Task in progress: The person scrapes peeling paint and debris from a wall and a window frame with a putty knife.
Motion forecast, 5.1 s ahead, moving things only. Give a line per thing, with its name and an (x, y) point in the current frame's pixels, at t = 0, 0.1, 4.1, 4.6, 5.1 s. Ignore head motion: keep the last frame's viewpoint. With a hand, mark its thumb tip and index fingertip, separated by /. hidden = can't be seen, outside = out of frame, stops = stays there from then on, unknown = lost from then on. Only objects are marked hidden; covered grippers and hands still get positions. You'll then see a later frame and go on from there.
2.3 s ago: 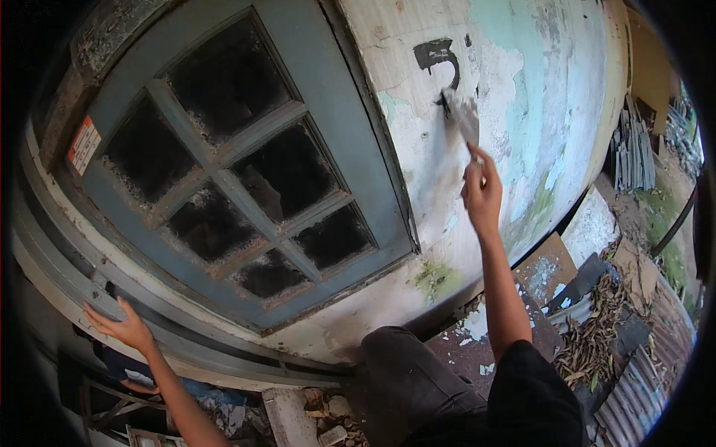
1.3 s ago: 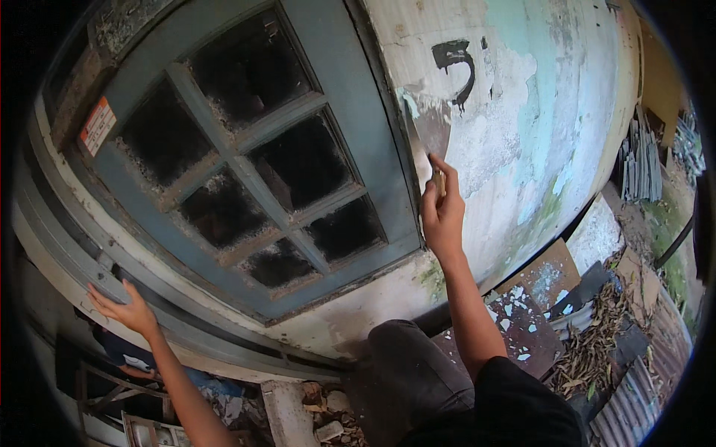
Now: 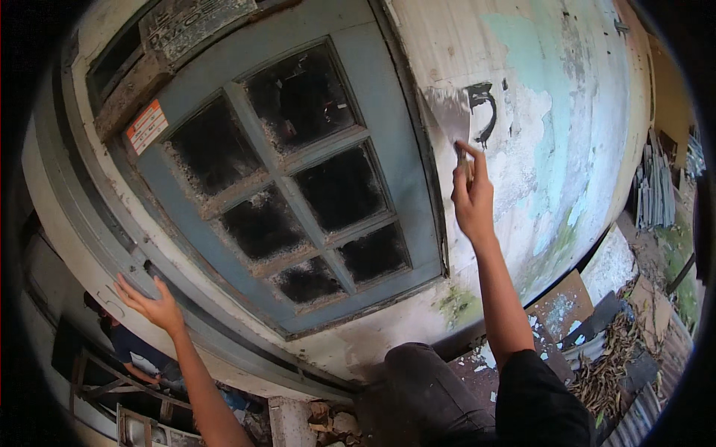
putty knife with wooden handle: (456, 129) (457, 119) (555, 433) (536, 427) (526, 418)
right hand: (460, 169)/(461, 148) (459, 158)/(459, 135) (544, 444)/(561, 427) (529, 432)/(539, 421) (518, 426)/(529, 417)

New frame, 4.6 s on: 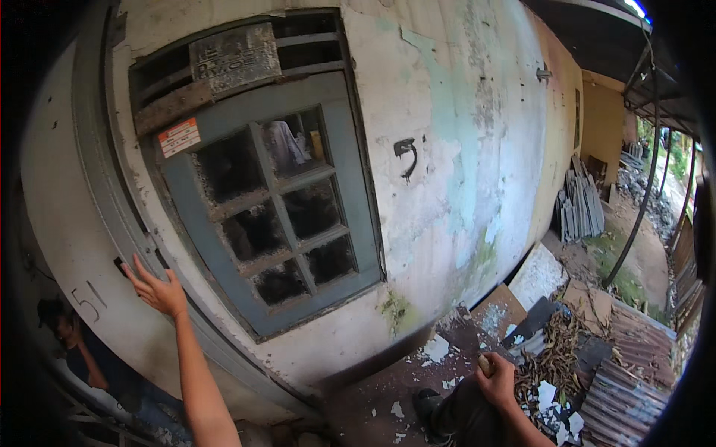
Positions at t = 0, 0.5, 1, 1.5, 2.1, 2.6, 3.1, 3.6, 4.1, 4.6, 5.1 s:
putty knife with wooden handle: (483, 362) (473, 357) (478, 362) (486, 362) (481, 363) (446, 291) (398, 226) (447, 154) (375, 192) (427, 164) (396, 205)
right hand: (480, 367)/(484, 358) (469, 364)/(475, 357) (475, 369)/(480, 361) (482, 368)/(488, 361) (477, 369)/(482, 360) (451, 316)/(455, 316) (395, 243)/(398, 239) (439, 166)/(429, 172) (369, 208)/(367, 211) (421, 175)/(413, 183) (393, 222)/(390, 221)

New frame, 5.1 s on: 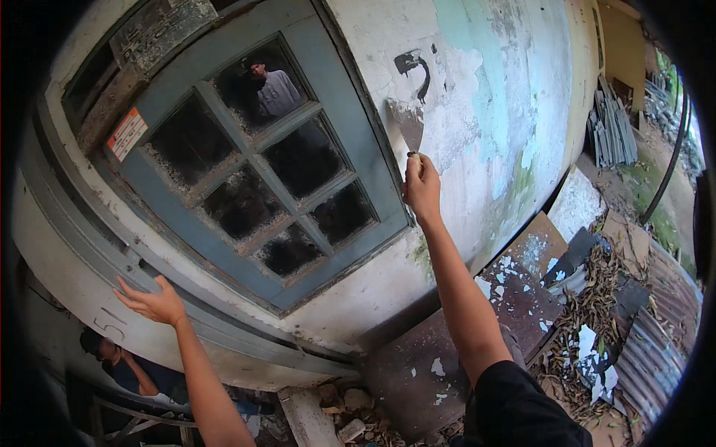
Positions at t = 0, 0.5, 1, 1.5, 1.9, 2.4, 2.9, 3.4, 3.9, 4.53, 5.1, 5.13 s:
putty knife with wooden handle: (412, 135) (405, 140) (400, 143) (395, 135) (422, 134) (406, 100) (395, 104) (390, 108) (391, 82) (431, 150) (446, 146) (447, 145)
right hand: (410, 159)/(408, 157) (403, 162)/(398, 163) (393, 164)/(389, 169) (387, 150)/(384, 159) (416, 151)/(411, 156) (404, 118)/(397, 127) (394, 123)/(386, 137) (389, 123)/(382, 136) (393, 99)/(395, 109) (431, 173)/(439, 161) (441, 170)/(442, 158) (445, 165)/(446, 153)

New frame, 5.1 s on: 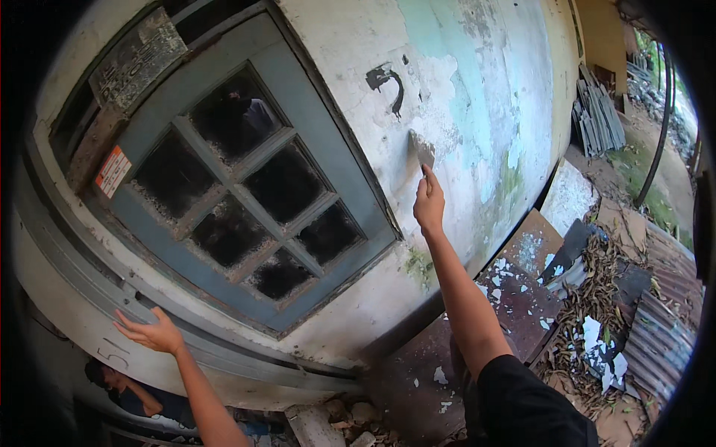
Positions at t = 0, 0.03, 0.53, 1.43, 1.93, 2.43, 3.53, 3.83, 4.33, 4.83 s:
putty knife with wooden handle: (426, 158) (427, 156) (439, 113) (443, 130) (422, 151) (422, 139) (425, 128) (426, 120) (408, 160) (397, 152)
right hand: (422, 182)/(423, 170) (426, 177)/(427, 164) (442, 133)/(441, 121) (447, 150)/(443, 139) (423, 174)/(422, 159) (424, 163)/(423, 149) (428, 150)/(427, 135) (429, 137)/(429, 124) (417, 189)/(415, 169) (405, 184)/(402, 165)

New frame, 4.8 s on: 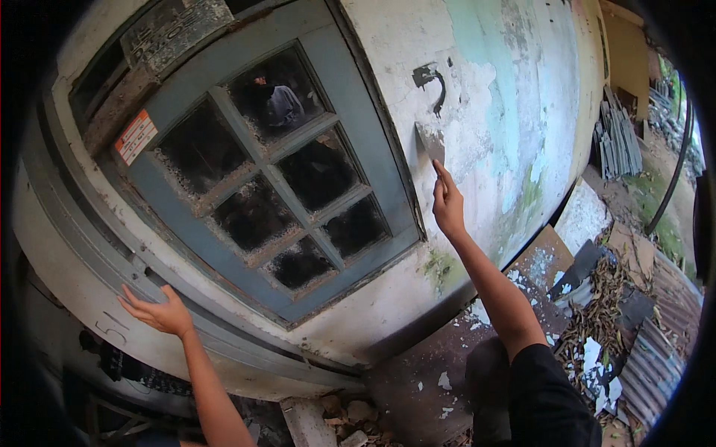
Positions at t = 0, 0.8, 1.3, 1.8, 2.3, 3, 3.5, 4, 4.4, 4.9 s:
putty knife with wooden handle: (434, 152) (429, 129) (452, 256) (450, 274) (455, 272) (337, 260) (330, 246) (311, 247) (297, 256) (317, 259)
left hand: (155, 284)/(122, 283) (162, 284)/(124, 282) (178, 341)/(171, 329) (173, 365)/(175, 346) (118, 247)/(88, 261) (117, 246)/(92, 269) stops
right hand: (438, 185)/(437, 165) (437, 166)/(433, 149) (464, 283)/(459, 264) (462, 308)/(461, 278) (465, 302)/(466, 270) (377, 274)/(365, 259) (369, 246)/(352, 236) (350, 243)/(330, 235) (331, 250)/(311, 242) (352, 259)/(333, 249)

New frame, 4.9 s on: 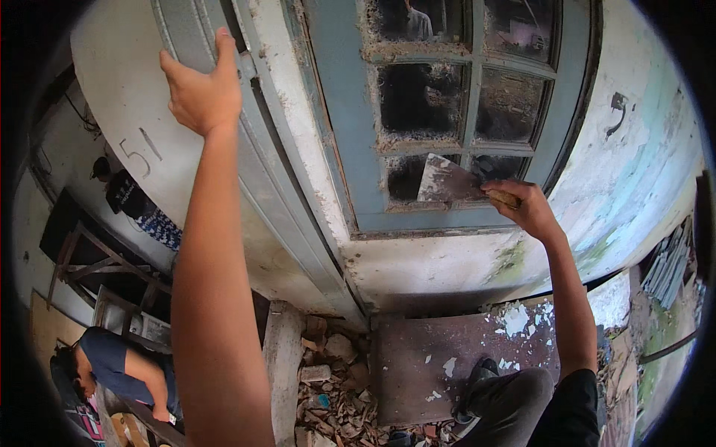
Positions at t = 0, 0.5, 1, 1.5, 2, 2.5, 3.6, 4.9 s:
putty knife with wooden handle: (460, 184) (433, 172) (410, 171) (452, 237) (420, 133) (420, 196) (464, 148) (428, 185)
right hand: (496, 207)/(486, 186) (471, 191)/(461, 172) (429, 206)/(428, 190) (458, 272)/(465, 256) (453, 187)/(449, 160) (464, 217)/(446, 201) (495, 196)/(483, 168) (464, 229)/(454, 198)

